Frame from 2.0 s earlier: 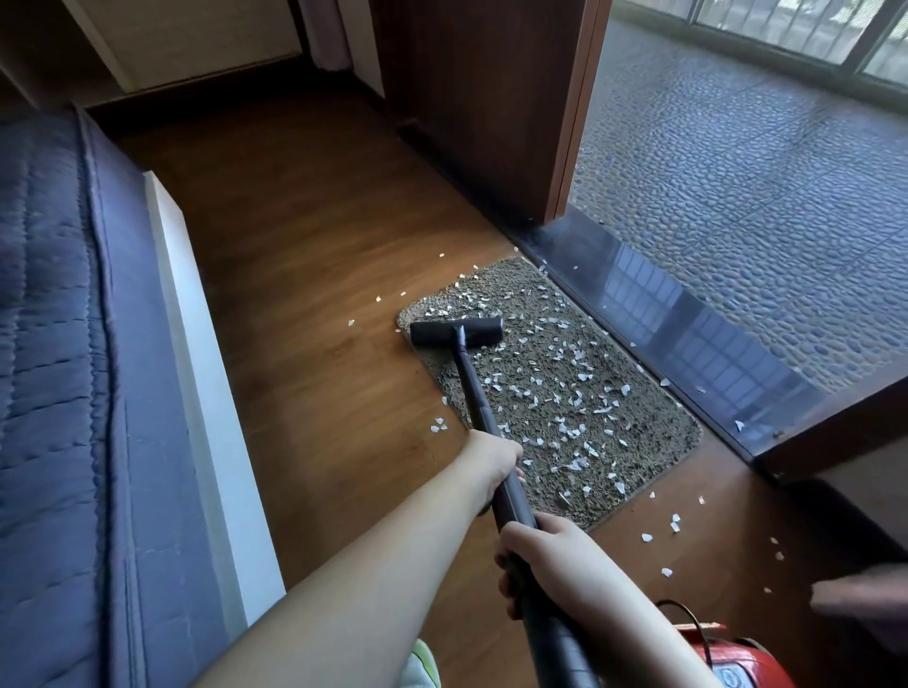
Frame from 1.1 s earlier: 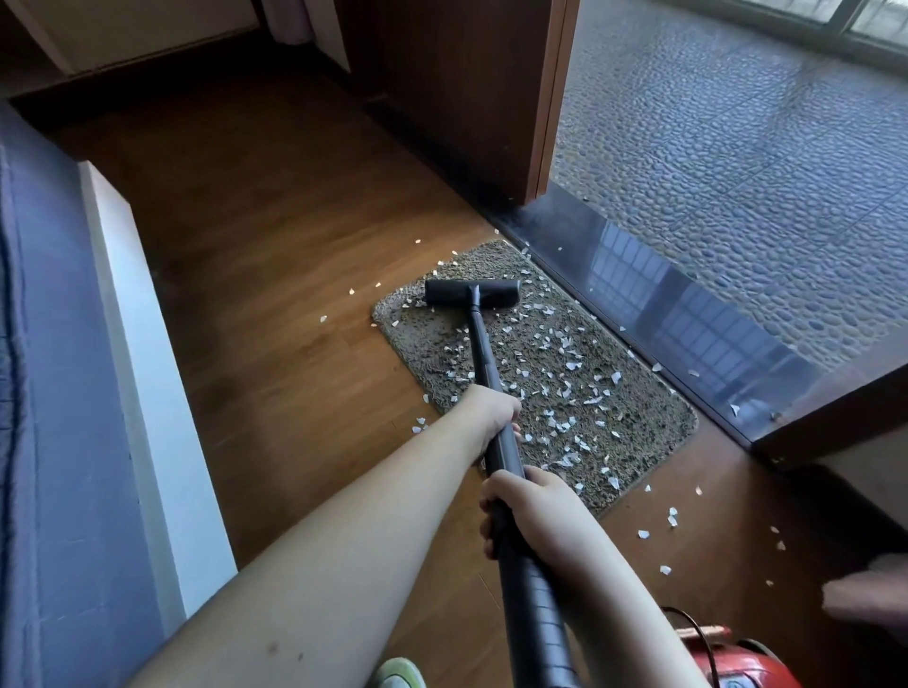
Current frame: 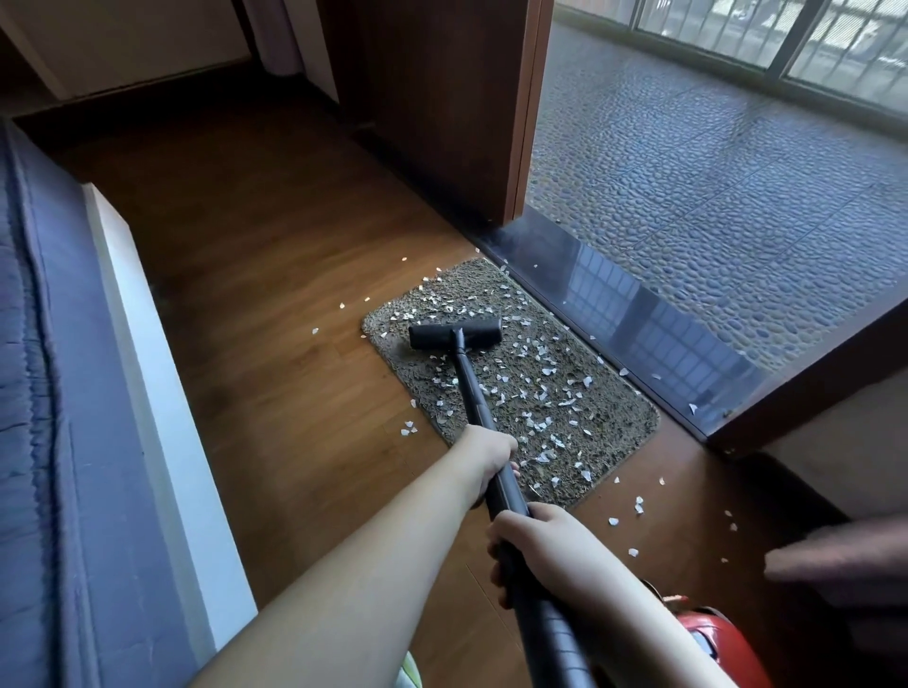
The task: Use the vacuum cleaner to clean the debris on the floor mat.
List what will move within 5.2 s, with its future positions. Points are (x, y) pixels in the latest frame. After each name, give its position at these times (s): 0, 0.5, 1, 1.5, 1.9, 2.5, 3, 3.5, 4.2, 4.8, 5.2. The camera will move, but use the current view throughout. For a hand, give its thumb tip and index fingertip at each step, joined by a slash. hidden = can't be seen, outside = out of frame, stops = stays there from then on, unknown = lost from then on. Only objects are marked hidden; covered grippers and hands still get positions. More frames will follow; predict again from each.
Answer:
black vacuum wand with floor nozzle: (482, 423) (508, 473) (508, 551) (534, 682) outside outside outside (579, 640) (550, 545) (566, 670) outside
left hand: (505, 455)/(501, 451) (530, 501)/(526, 494) (529, 566)/(531, 568) outside/(561, 667) outside outside outside (607, 662)/(606, 666) (577, 568)/(575, 575) outside outside
right hand: (489, 537)/(492, 536) (520, 617)/(528, 621) outside outside outside outside outside outside outside outside outside

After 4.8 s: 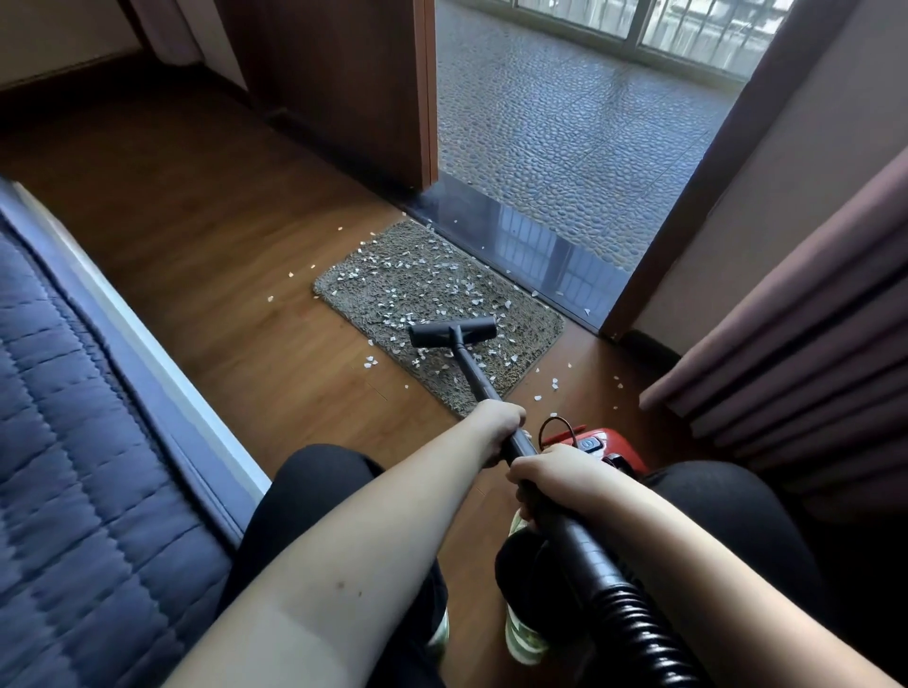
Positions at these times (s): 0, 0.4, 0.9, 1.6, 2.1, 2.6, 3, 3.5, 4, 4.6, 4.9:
black vacuum wand with floor nozzle: (488, 399) (499, 423) (489, 385) (475, 367) (478, 391) (472, 376) (461, 360) (464, 387) (445, 400) (427, 354) (419, 346)
left hand: (518, 427)/(518, 426) (533, 451)/(528, 448) (518, 413)/(515, 411) (501, 395)/(499, 392) (508, 424)/(509, 421) (502, 406)/(499, 405) (488, 386)/(485, 384) (490, 411)/(484, 407) (476, 420)/(467, 418) (453, 375)/(448, 379) (436, 373)/(435, 372)
right hand: (512, 482)/(517, 485) (526, 507)/(530, 514) (513, 457)/(515, 464) (488, 432)/(490, 432) (499, 468)/(501, 469) (492, 444)/(496, 449) (472, 423)/(474, 423) (480, 459)/(482, 457) (472, 476)/(474, 475) (439, 415)/(440, 416) (421, 403)/(424, 401)

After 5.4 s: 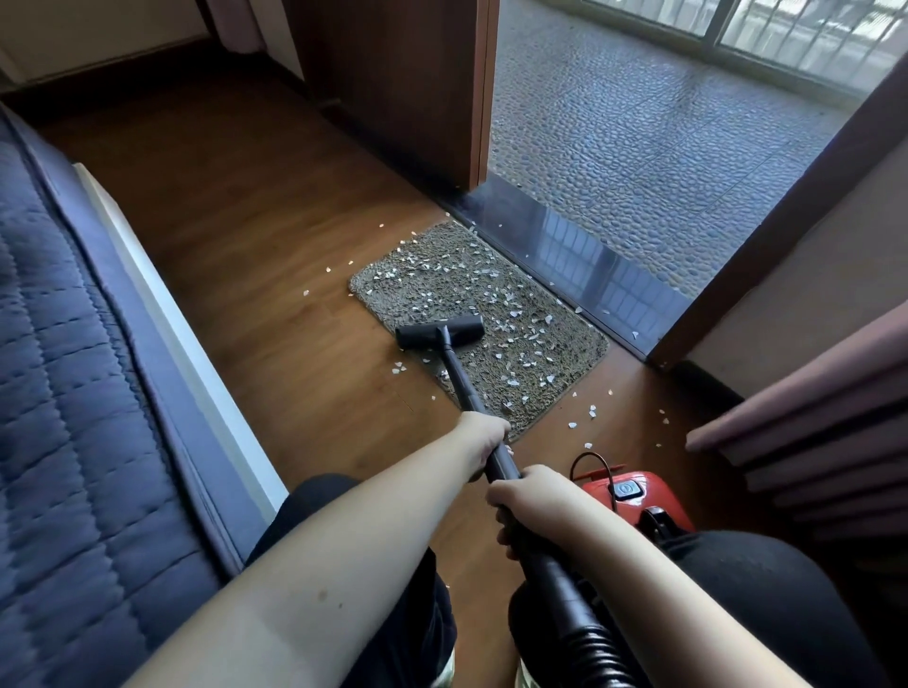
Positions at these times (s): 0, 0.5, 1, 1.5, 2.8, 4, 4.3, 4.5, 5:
black vacuum wand with floor nozzle: (475, 410) (481, 416) (464, 363) (469, 327) (583, 379) (611, 432) (608, 427) stops
left hand: (506, 430)/(499, 430) (513, 437)/(503, 435) (489, 390)/(476, 388) (493, 366)/(467, 355) (606, 429)/(574, 431) (635, 479)/(580, 473) (641, 479)/(571, 466) (645, 482)/(574, 470) (634, 469)/(564, 455)
right hand: (494, 502)/(495, 501) (499, 508)/(502, 505) (474, 432)/(480, 436) (479, 386)/(485, 391) (692, 468)/(692, 473) (745, 562)/(737, 568) (756, 579)/(738, 574) (764, 584)/(749, 579) (738, 560)/(724, 561)

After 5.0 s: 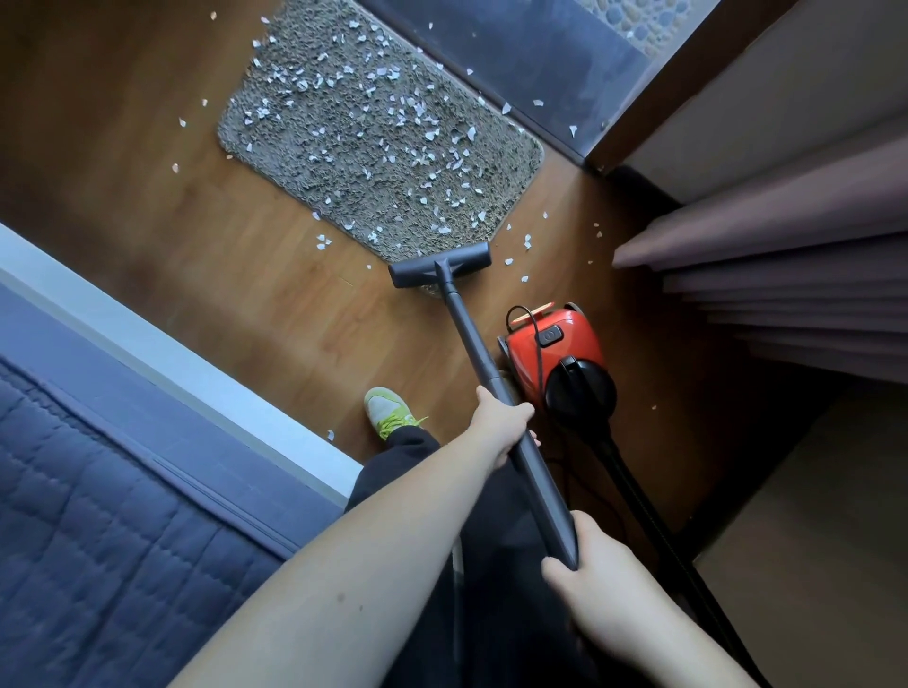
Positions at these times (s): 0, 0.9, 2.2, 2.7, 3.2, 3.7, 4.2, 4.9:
black vacuum wand with floor nozzle: (494, 386) (451, 278) (413, 244) (349, 176) (303, 133) (335, 160) (377, 171) (338, 82)
left hand: (524, 405)/(475, 383) (483, 303)/(459, 289) (470, 300)/(428, 279) (394, 206)/(369, 199) (342, 163)/(323, 163) (386, 193)/(339, 183) (424, 219)/(377, 199) (386, 126)/(359, 123)
right hand: (544, 558)/(555, 520) (468, 371)/(481, 367) (450, 351)/(467, 312) (376, 258)/(394, 256) (318, 204)/(342, 204) (365, 240)/(383, 241) (399, 261)/(419, 265) (345, 159)/(369, 166)

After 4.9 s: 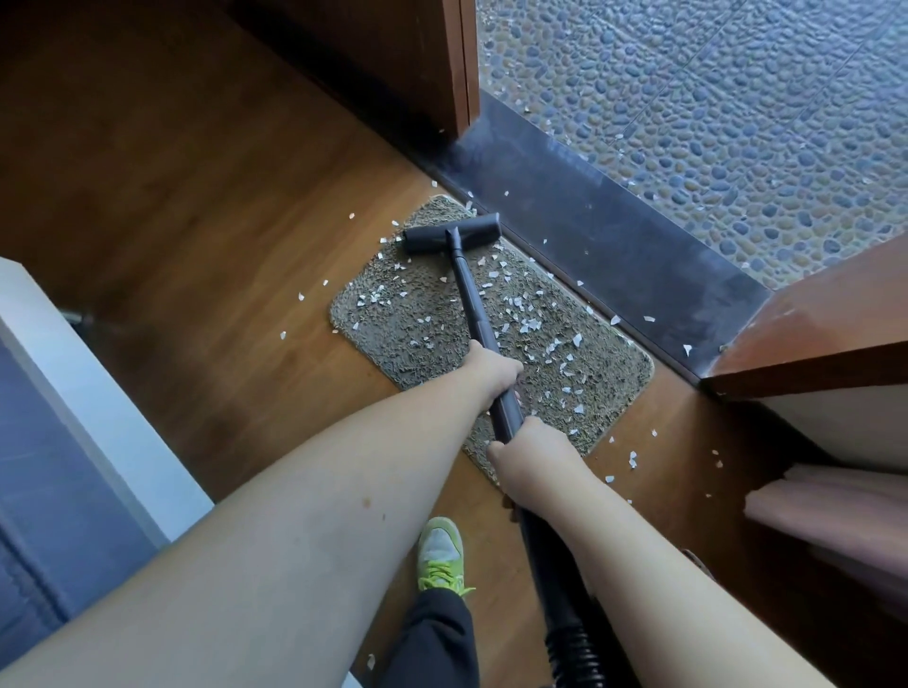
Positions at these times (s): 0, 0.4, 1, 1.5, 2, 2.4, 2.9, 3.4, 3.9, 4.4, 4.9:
black vacuum wand with floor nozzle: (484, 338) (498, 367) (542, 448) (522, 397) (497, 339) (494, 325) (529, 363) (551, 427) (561, 447) (516, 378) (537, 400)
left hand: (522, 374)/(487, 357) (544, 404)/(494, 374) (579, 508)/(520, 456) (559, 438)/(506, 401) (533, 378)/(496, 360) (532, 362)/(490, 339) (568, 402)/(516, 368) (589, 472)/(526, 424) (596, 496)/(536, 446) (561, 414)/(517, 387) (582, 437)/(524, 404)
right hand: (492, 441)/(513, 442) (514, 488)/(534, 490) (572, 621)/(593, 605) (542, 529)/(561, 529) (504, 448)/(523, 454) (497, 427)/(516, 434) (535, 481)/(555, 486) (569, 578)/(587, 578) (585, 606)/(602, 604) (533, 498)/(552, 497) (555, 534)/(575, 537)

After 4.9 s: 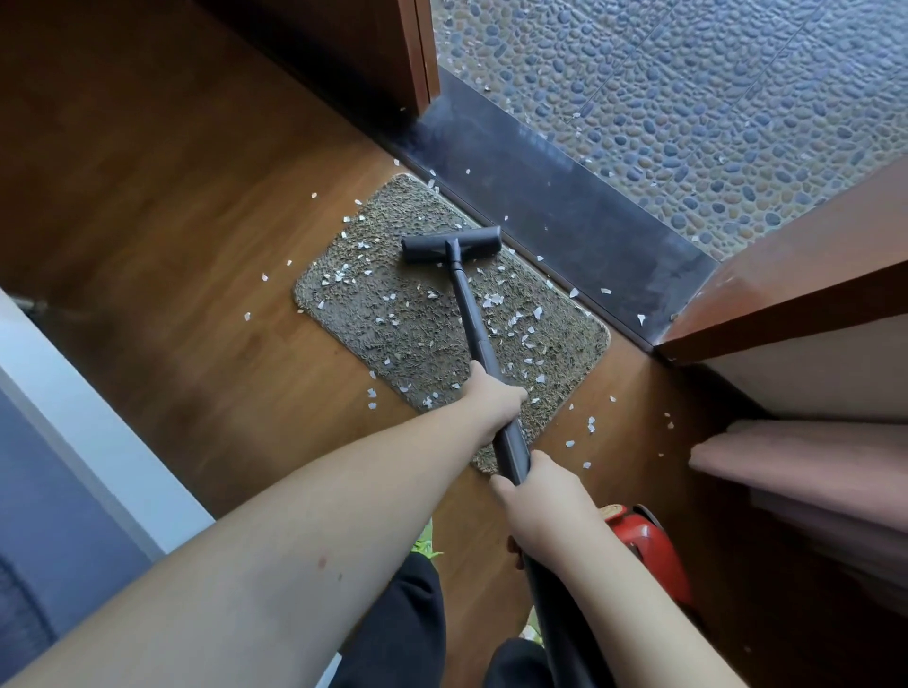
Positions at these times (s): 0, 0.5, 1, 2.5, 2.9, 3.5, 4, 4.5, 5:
black vacuum wand with floor nozzle: (484, 356) (517, 410) (545, 490) (406, 421) (345, 378) (369, 390) (393, 412) (360, 342) (343, 290)
left hand: (529, 392)/(478, 366) (545, 451)/(498, 408) (567, 532)/(520, 479) (448, 448)/(399, 421) unknown
right hand: (494, 471)/(515, 475) (531, 551)/(549, 554) (564, 660)/(579, 648) (436, 544)/(455, 544) (375, 481)/(396, 477) (393, 500)/(411, 500) (418, 548)/(441, 548) (377, 440)/(403, 439) (351, 373)/(377, 375)

